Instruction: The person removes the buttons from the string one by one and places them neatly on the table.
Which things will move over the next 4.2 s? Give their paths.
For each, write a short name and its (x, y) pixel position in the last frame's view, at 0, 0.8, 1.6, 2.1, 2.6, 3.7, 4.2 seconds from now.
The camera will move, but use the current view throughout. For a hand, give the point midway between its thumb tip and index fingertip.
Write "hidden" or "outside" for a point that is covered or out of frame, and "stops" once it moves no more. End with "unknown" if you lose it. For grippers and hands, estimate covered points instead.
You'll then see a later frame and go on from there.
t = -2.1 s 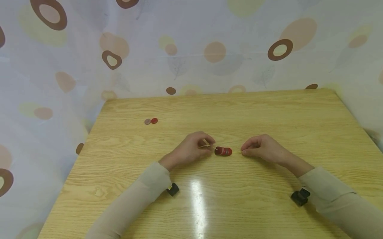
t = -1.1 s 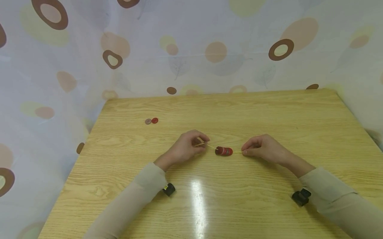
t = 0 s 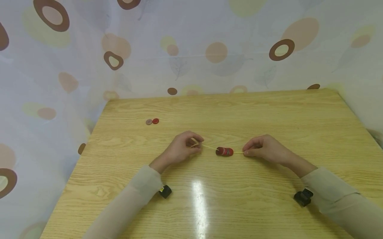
dusty pink button: (200, 144) (195, 144) (190, 143) (187, 142) (185, 142) (180, 141) hidden
left hand: (206, 145) (200, 144) (196, 143) (194, 143) (191, 143) (187, 142) unknown

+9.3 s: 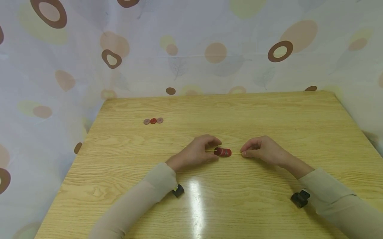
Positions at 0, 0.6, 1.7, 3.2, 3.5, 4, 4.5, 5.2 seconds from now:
dark maroon button: (216, 151) (216, 151) (217, 151) (214, 149) (211, 147) (208, 145) (203, 143) (198, 141)
left hand: (223, 150) (223, 150) (223, 151) (219, 148) (217, 147) (214, 145) (210, 143) (205, 141)

